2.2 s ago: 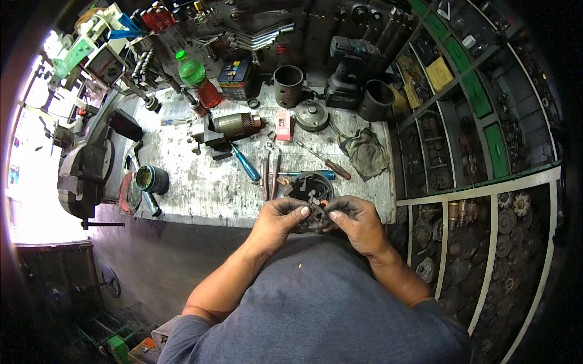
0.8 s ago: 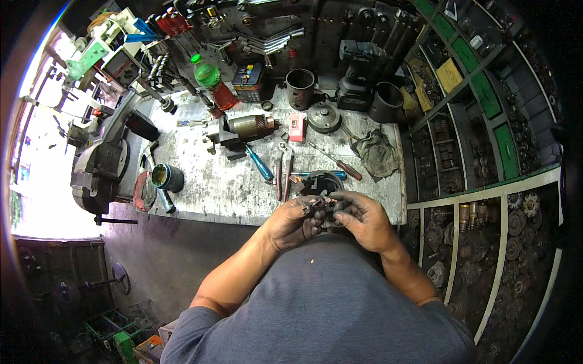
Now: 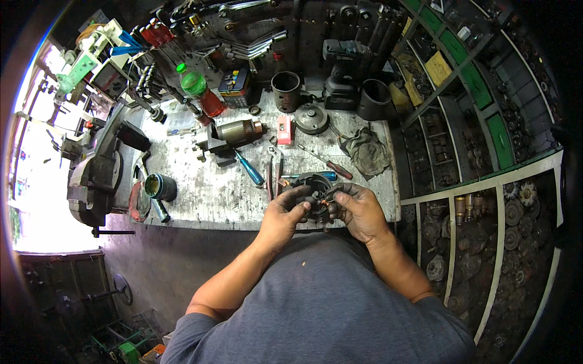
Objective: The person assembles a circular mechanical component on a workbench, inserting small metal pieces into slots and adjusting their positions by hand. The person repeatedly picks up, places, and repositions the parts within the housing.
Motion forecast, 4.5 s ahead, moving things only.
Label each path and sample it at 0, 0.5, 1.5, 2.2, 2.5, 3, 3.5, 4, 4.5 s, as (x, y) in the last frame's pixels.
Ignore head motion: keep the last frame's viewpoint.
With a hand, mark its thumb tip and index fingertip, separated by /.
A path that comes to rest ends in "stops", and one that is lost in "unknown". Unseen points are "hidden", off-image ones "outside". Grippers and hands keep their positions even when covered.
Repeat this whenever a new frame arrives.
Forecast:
curved dark brush holder: (324, 200) (323, 205) (322, 207) (323, 206) (327, 194) (335, 194) (334, 196) (332, 196) (330, 199)
left hand: (308, 199)/(310, 193) (310, 199)/(315, 197) (311, 203)/(313, 203) (307, 214)/(308, 215) (279, 212)/(281, 210) (282, 210)/(282, 207) (283, 210)/(284, 208) (282, 212)/(283, 210) (314, 213)/(310, 196)
right hand: (336, 195)/(329, 192) (332, 202)/(325, 197) (326, 211)/(323, 196) (330, 204)/(326, 194) (335, 192)/(330, 183) (334, 198)/(337, 170) (334, 201)/(339, 173) (338, 198)/(336, 181) (339, 199)/(337, 189)

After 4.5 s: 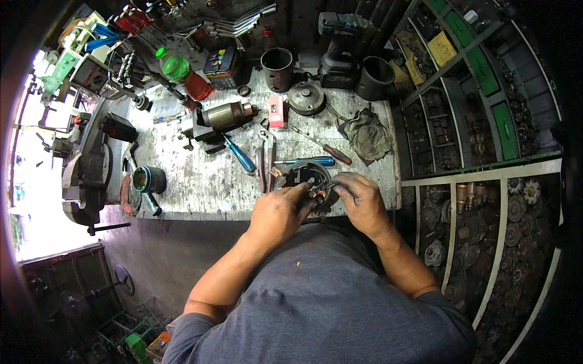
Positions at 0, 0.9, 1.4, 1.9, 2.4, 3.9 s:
curved dark brush holder: (327, 189) (317, 195) stops
left hand: (310, 205)/(305, 186) (301, 157)/(302, 144) (257, 200)/(255, 194) (261, 196)/(259, 189) (264, 204)/(263, 198) (272, 211)/(269, 201)
right hand: (337, 189)/(335, 179) (324, 196)/(321, 185) (327, 198)/(321, 188) (326, 197)/(321, 186) (320, 201)/(316, 190) (323, 200)/(317, 190)

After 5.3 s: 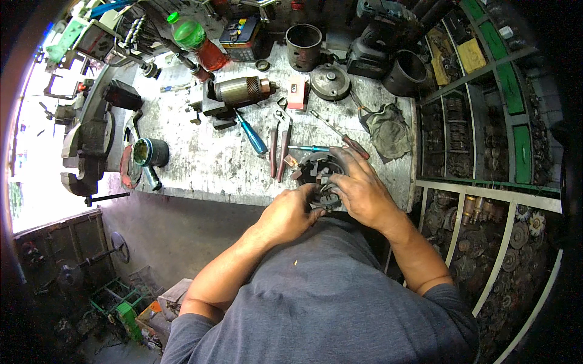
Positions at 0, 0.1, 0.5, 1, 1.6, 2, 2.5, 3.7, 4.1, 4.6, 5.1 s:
curved dark brush holder: (326, 194) (326, 194) (327, 196) (326, 198) (337, 190) (339, 194) (337, 196) (332, 196) (333, 192) (344, 189) (352, 182)
left hand: (320, 212)/(315, 189) (317, 213)/(311, 190) (321, 214)/(314, 185) (323, 213)/(318, 193) (328, 204)/(324, 185) (331, 202)/(328, 188) (333, 207)/(331, 184) (323, 197)/(320, 185) (319, 200)/(318, 184) (292, 187)/(287, 170) (304, 207)/(287, 171)
right hand: (337, 190)/(332, 179) (338, 188)/(332, 179) (339, 187)/(335, 177) (342, 187)/(337, 175) (348, 187)/(342, 178) (350, 193)/(348, 183) (349, 196)/(348, 182) (334, 203)/(337, 185) (339, 197)/(340, 181) (349, 192)/(349, 178) (354, 180)/(351, 171)

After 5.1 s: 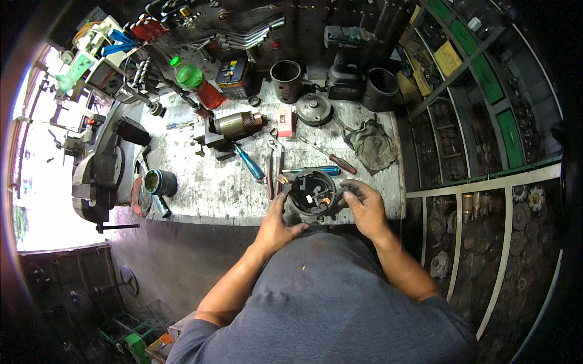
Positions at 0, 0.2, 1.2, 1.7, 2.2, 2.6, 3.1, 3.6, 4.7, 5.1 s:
curved dark brush holder: (342, 195) (340, 172) (340, 173) (343, 213) (308, 205) (308, 179) (303, 176) (304, 174) (299, 174) (296, 173)
left hand: (302, 224)/(283, 193) (317, 217)/(298, 184) (321, 222)/(294, 183) (288, 203)/(298, 175) (297, 197)/(297, 187) (294, 180)/(294, 177) (295, 183)/(293, 175) (300, 186)/(295, 176) (302, 189)/(296, 185) (304, 190)/(294, 184)
right hand: (343, 193)/(340, 185) (341, 172)/(338, 165) (341, 171)/(339, 163) (340, 215)/(341, 205) (310, 208)/(311, 195) (320, 180)/(315, 168) (311, 174)/(308, 165) (308, 168)/(304, 161) (307, 168)/(305, 162) (315, 175)/(313, 172)

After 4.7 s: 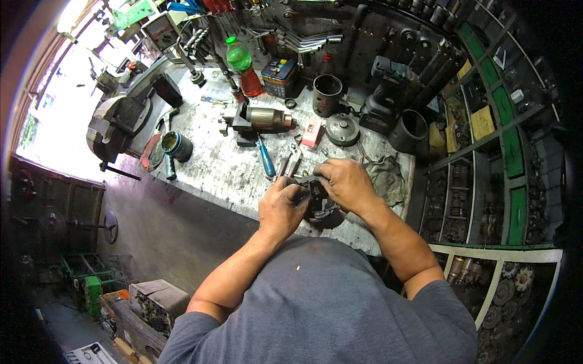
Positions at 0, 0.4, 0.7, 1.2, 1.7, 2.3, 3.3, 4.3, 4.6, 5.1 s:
left hand: (306, 198)/(302, 192) (308, 199)/(300, 191) (310, 196)/(299, 178) (305, 198)/(298, 179) (305, 201)/(297, 179) (306, 198)/(301, 179) (293, 203)/(291, 185) (295, 206)/(295, 192) (305, 211)/(302, 196) (303, 208)/(302, 198)
right hand: (318, 180)/(318, 173) (323, 189)/(322, 185) (326, 191)/(322, 185) (325, 190)/(318, 181) (321, 194)/(314, 181) (334, 191)/(330, 176) (360, 211)/(364, 194) (319, 194)/(321, 185) (319, 194)/(327, 189) (320, 203)/(327, 194)

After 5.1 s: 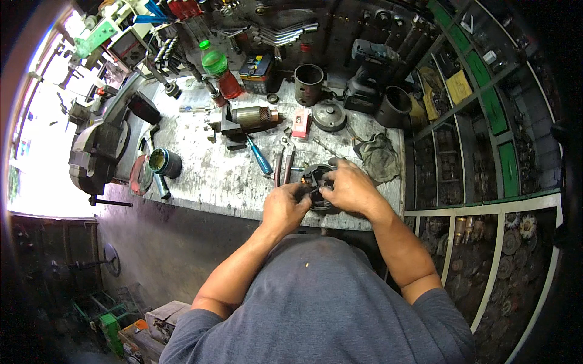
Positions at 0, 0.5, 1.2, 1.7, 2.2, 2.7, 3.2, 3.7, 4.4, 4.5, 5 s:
left hand: (308, 199)/(305, 189) (304, 198)/(303, 191) (304, 213)/(305, 198) (308, 216)/(309, 201) (320, 219)/(321, 201) (314, 220)/(323, 204) (314, 223)/(321, 202) (316, 223)/(324, 201) (313, 222)/(317, 200) (314, 224)/(322, 201) (319, 230)/(320, 202)
right hand: (324, 191)/(327, 181) (326, 190)/(325, 182) (346, 194)/(338, 179) (333, 187)/(330, 177) (328, 194)/(326, 187) (326, 193)/(325, 185) (335, 189)/(336, 182) stops

